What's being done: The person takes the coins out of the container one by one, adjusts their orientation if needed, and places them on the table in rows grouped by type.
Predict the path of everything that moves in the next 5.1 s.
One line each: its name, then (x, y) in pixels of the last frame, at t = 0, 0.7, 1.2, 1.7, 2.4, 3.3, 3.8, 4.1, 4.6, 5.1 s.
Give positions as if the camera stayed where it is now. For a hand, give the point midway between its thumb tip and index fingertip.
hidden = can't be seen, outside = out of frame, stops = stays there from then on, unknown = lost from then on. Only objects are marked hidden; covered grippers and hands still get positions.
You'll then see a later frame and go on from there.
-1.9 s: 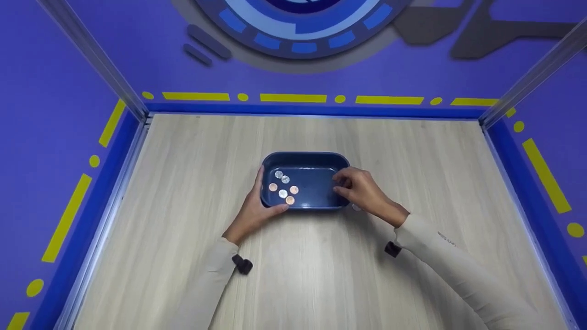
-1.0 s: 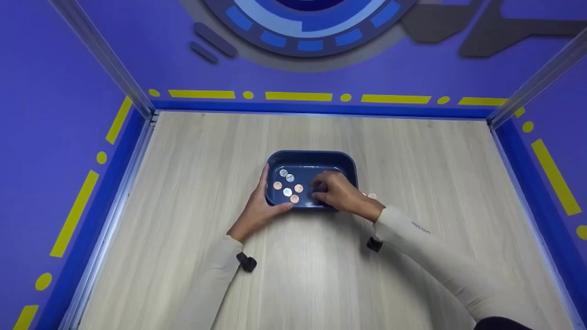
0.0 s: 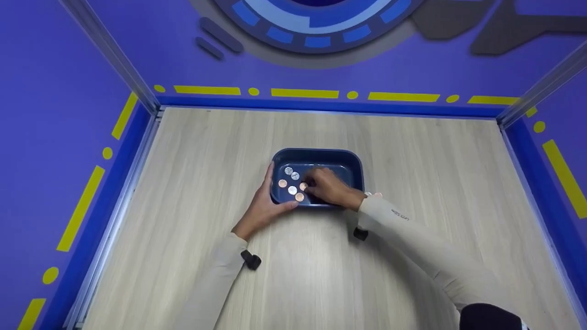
copper coin: (304, 186) hidden hidden hidden hidden (370, 203) (375, 215) stops
right hand: (306, 190) (312, 188) (328, 189) (342, 192) (355, 199) (374, 207) (380, 217) (381, 220) (382, 220) (382, 216)

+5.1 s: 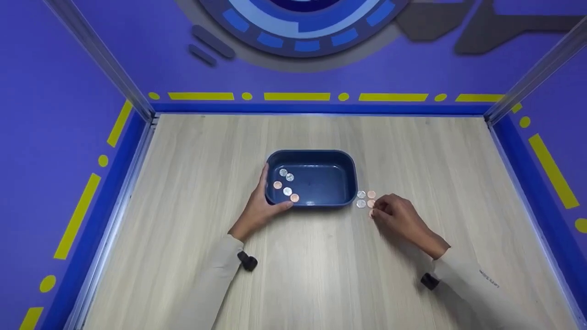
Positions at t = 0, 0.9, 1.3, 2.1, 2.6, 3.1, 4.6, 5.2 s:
right hand: (376, 213) (358, 187) (343, 183) (321, 183) (314, 184) (304, 191) (299, 199) (303, 193)

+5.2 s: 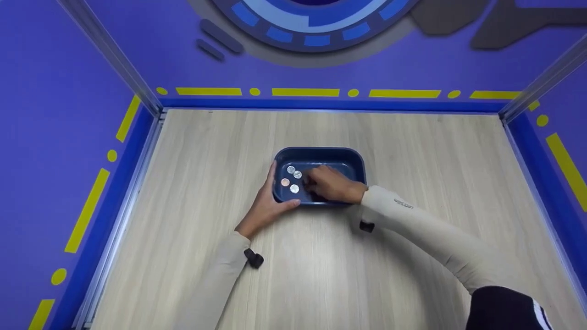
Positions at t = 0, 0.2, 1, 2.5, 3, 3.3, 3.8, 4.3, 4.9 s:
copper coin: hidden hidden (340, 176) (375, 185) stops
right hand: (311, 191) (316, 186) (344, 181) (383, 185) (382, 187) (383, 186) (383, 185) (381, 170) (361, 168)

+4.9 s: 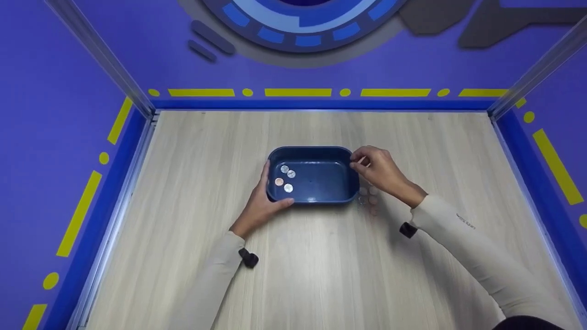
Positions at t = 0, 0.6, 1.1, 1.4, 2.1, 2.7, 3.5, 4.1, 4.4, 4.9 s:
copper coin: (279, 182) (279, 182) (279, 182) (279, 182) (279, 182) (278, 181) hidden hidden hidden (323, 169)
right hand: (354, 166) (330, 172) (312, 176) (305, 178) (290, 184) (281, 183) (283, 183) (299, 180) (311, 177) (327, 171)

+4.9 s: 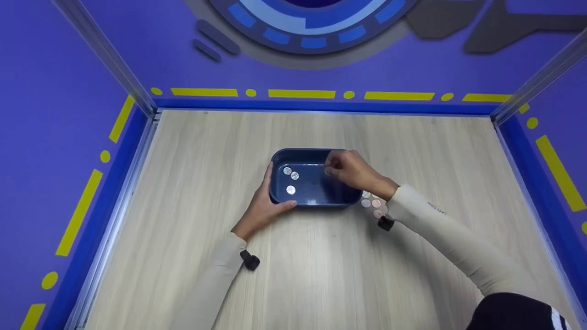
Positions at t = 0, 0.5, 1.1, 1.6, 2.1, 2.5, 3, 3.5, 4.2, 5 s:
copper coin: (327, 171) (342, 167) (359, 164) (369, 168) (372, 175) (374, 176) (373, 175) hidden hidden (374, 177)
right hand: (330, 173) (345, 169) (362, 166) (373, 171) (376, 179) (377, 178) (376, 176) (369, 171) (344, 178) (316, 185)

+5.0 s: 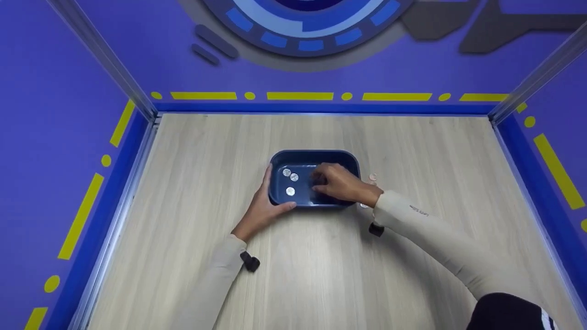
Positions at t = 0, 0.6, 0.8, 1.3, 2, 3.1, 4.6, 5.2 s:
silver coin: (291, 191) (291, 191) (291, 191) (290, 191) hidden (332, 179) (367, 177) (365, 186)
right hand: (315, 186) (301, 194) (298, 194) (294, 195) (303, 192) (334, 181) (372, 179) (368, 188)

